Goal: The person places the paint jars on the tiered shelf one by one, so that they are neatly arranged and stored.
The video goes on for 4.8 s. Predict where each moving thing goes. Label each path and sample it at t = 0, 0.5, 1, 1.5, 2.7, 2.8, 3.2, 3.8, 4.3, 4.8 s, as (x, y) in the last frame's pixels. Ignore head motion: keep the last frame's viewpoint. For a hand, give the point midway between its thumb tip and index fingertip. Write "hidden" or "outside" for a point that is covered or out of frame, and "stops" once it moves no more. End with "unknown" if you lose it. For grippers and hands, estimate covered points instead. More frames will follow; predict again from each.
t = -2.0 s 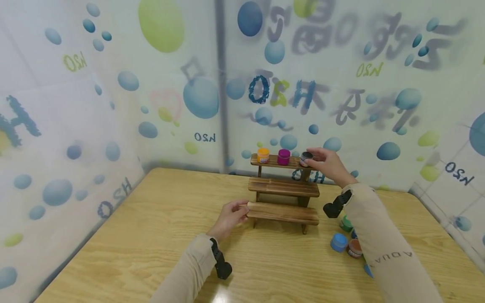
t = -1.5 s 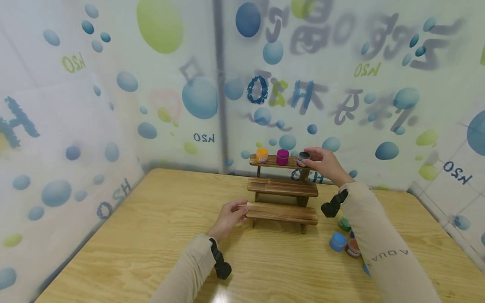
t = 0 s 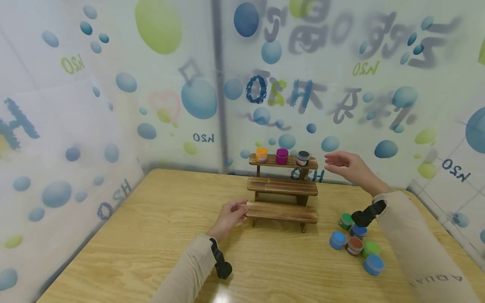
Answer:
dark blue paint jar: (358, 232) (358, 232) (358, 232) (358, 232) (357, 230) (358, 230) (359, 228) (362, 218) (357, 209) (338, 201)
right hand: (321, 161) (336, 180) (348, 199) (354, 214) (351, 228) (352, 228) (352, 227) (356, 214) (351, 204) (331, 197)

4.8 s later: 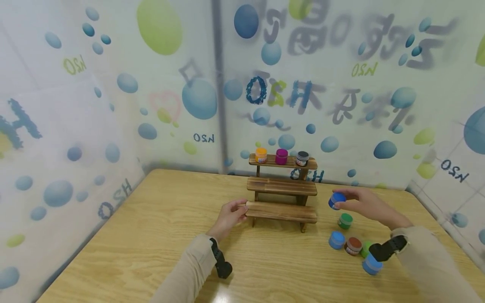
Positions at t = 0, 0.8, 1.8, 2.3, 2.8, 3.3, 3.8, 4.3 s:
dark blue paint jar: (337, 200) (298, 191) (265, 180) (260, 180) stops
right hand: (330, 196) (291, 187) (258, 177) (254, 176) (254, 177) (255, 176) (262, 178) (276, 183)

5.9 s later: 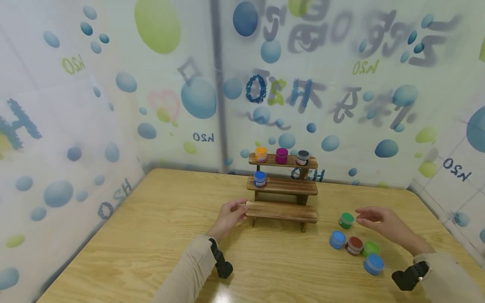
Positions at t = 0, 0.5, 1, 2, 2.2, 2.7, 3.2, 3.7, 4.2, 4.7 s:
lime green paint jar: (371, 249) (371, 249) (371, 249) (370, 248) (370, 246) (371, 245) (371, 244) (371, 240) (371, 240) (373, 237)
right hand: (353, 216) (359, 232) (359, 237) (357, 241) (358, 240) (360, 240) (360, 239) (361, 237) (363, 239) (366, 233)

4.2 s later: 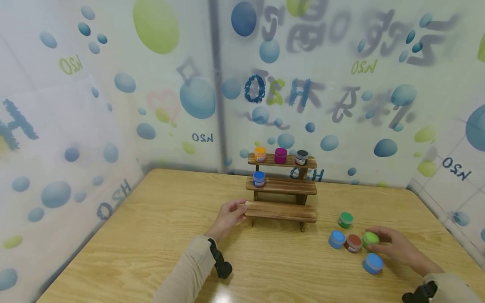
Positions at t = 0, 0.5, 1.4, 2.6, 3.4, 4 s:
lime green paint jar: (371, 240) (372, 236) (357, 220) (315, 193) (291, 182) (280, 181)
right hand: (362, 239) (365, 232) (350, 216) (308, 190) (284, 180) (274, 180)

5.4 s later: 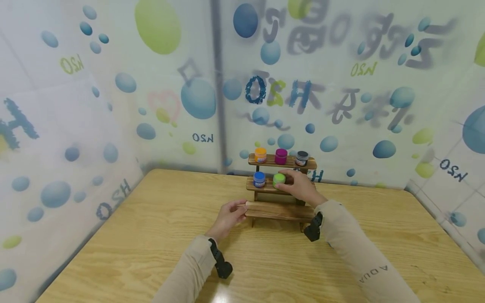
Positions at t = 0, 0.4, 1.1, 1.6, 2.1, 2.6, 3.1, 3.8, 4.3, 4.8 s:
right hand: (273, 179) (278, 178) (302, 186) (330, 195) (341, 208) (349, 212) (346, 216) (339, 217) stops

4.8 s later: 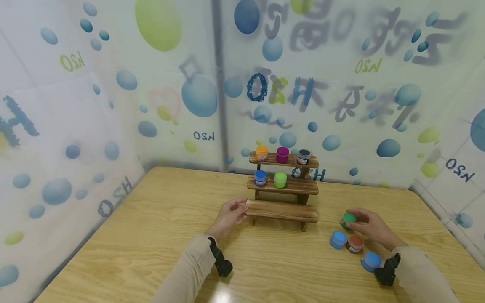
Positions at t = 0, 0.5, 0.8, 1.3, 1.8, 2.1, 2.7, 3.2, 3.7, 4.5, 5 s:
dark green paint jar: (349, 221) (351, 221) (352, 220) (356, 216) (351, 207) (346, 200) (328, 187) (311, 182) (303, 182) stops
right hand: (342, 217) (345, 216) (347, 215) (350, 212) (345, 204) (341, 197) (321, 184) (306, 179) (298, 180) stops

